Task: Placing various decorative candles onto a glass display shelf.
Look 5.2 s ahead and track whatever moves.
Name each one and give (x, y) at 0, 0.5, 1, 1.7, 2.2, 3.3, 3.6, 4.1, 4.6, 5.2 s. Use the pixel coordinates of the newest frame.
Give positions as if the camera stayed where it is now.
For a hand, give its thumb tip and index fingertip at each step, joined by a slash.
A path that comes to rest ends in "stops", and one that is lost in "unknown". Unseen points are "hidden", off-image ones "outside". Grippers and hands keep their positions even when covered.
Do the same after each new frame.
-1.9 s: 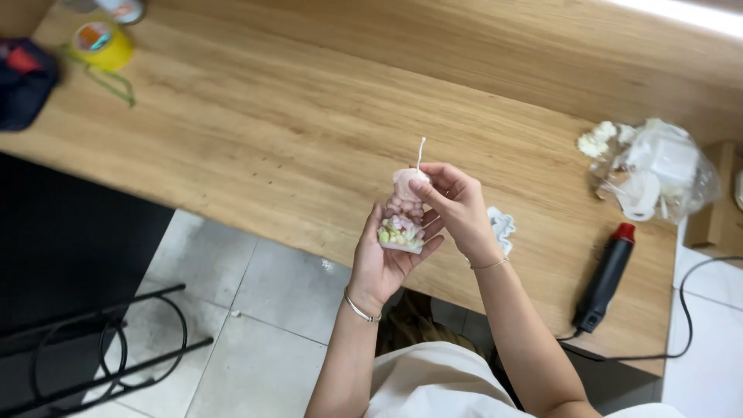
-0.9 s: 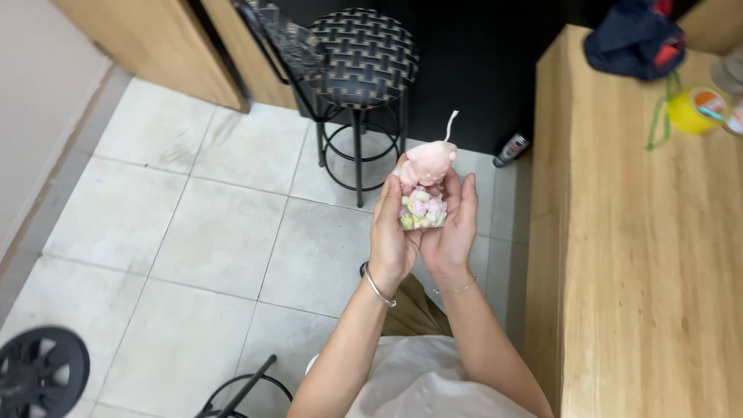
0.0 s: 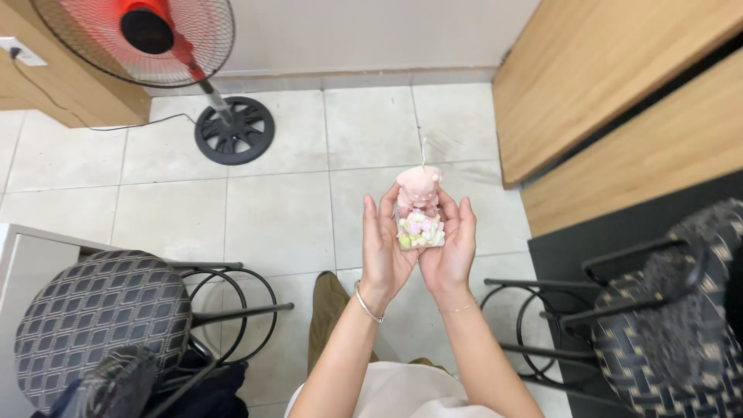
pink bear candle with flower base: (419, 208) (238, 93) (109, 31) outside outside outside outside outside outside outside
left hand: (361, 198)/(408, 178) (204, 88)/(227, 83) (93, 29)/(102, 33) outside outside outside outside outside outside outside
right hand: (469, 201)/(430, 185) (256, 52)/(233, 59) outside/(68, 3) outside outside outside outside outside outside outside

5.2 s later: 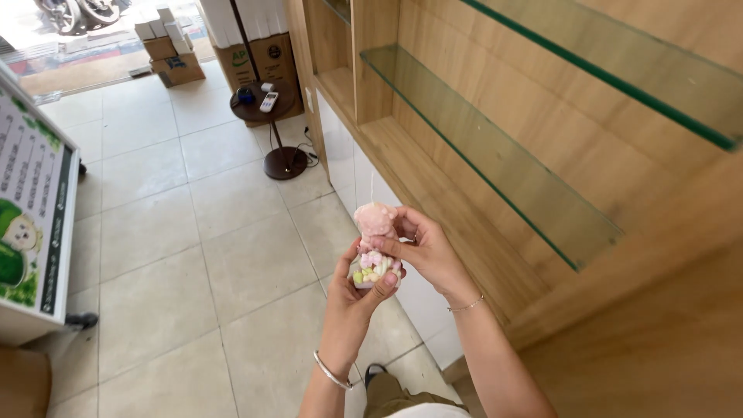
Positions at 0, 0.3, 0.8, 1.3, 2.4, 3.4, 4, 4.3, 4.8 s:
pink bear candle with flower base: (375, 244) (380, 137) (425, 27) outside outside hidden hidden hidden hidden
left hand: (390, 273)/(367, 236) (391, 165)/(370, 136) (412, 57)/(419, 28) outside outside (451, 319)/(466, 325) outside outside unknown
right hand: (377, 242)/(378, 223) (376, 129)/(383, 116) (423, 23)/(441, 7) outside outside (467, 347)/(481, 353) outside outside unknown

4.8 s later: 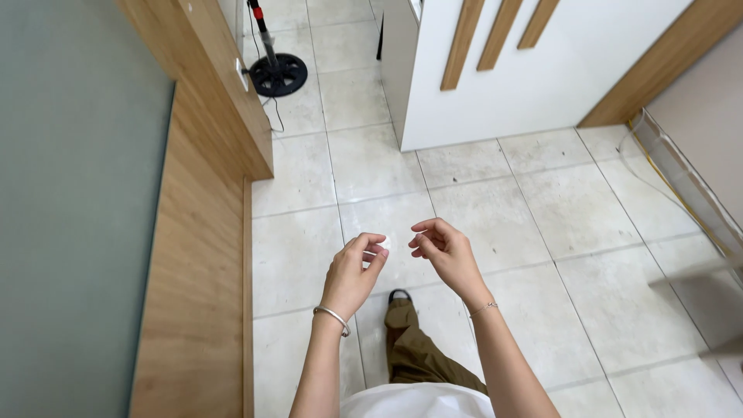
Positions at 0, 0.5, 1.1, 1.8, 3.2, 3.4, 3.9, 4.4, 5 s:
left hand: (384, 251)/(382, 241) (386, 81)/(382, 79) outside outside outside outside outside outside outside
right hand: (420, 236)/(414, 231) (411, 75)/(406, 76) outside outside outside outside outside outside outside

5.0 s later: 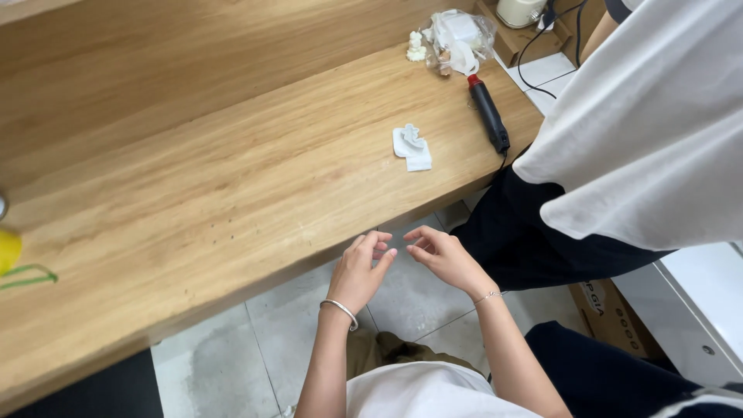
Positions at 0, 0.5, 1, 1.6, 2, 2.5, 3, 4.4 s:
white figurine candle with flower base: (416, 46) (416, 46) (416, 46) (416, 46) (411, 70) (380, 48) (351, 67) outside
left hand: (393, 250)/(386, 238) (377, 150)/(374, 144) (376, 119)/(375, 117) (376, 135)/(370, 136) (374, 148)/(366, 150) (380, 113)/(370, 111) (360, 95)/(344, 97) outside
right hand: (409, 250)/(407, 241) (400, 161)/(400, 159) (425, 104)/(424, 103) (418, 57)/(420, 51) (408, 66)/(412, 55) (374, 48)/(379, 52) (343, 73)/(346, 71) outside

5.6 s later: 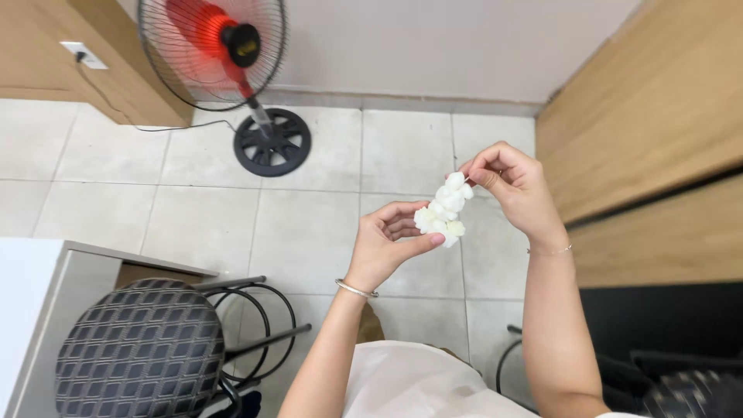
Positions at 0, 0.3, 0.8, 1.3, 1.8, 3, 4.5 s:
white figurine candle with flower base: (445, 209) (337, 133) (195, 30) (42, 46) outside outside outside
left hand: (436, 236)/(428, 205) (329, 155)/(320, 132) (207, 44)/(185, 37) (54, 55)/(47, 61) outside outside outside
right hand: (471, 169)/(473, 170) (345, 87)/(348, 88) outside (51, 26)/(42, 35) outside outside outside

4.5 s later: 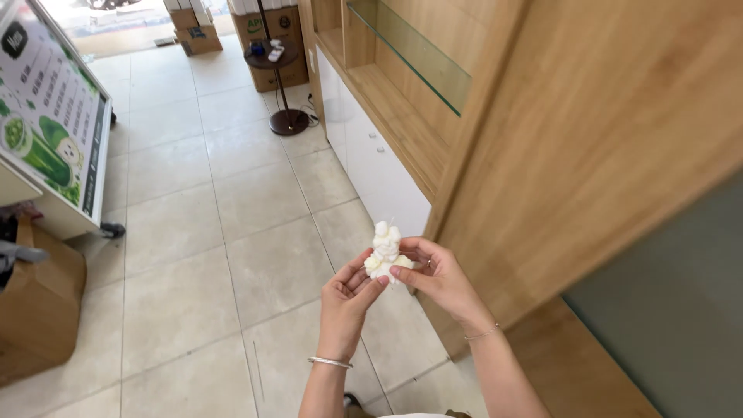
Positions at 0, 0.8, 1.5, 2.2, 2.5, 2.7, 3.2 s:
white figurine candle with flower base: (387, 253) (362, 46) outside outside outside stops
left hand: (384, 279)/(374, 250) (347, 58)/(353, 49) outside outside outside outside outside
right hand: (393, 268)/(388, 247) (367, 49)/(368, 40) outside outside outside outside outside

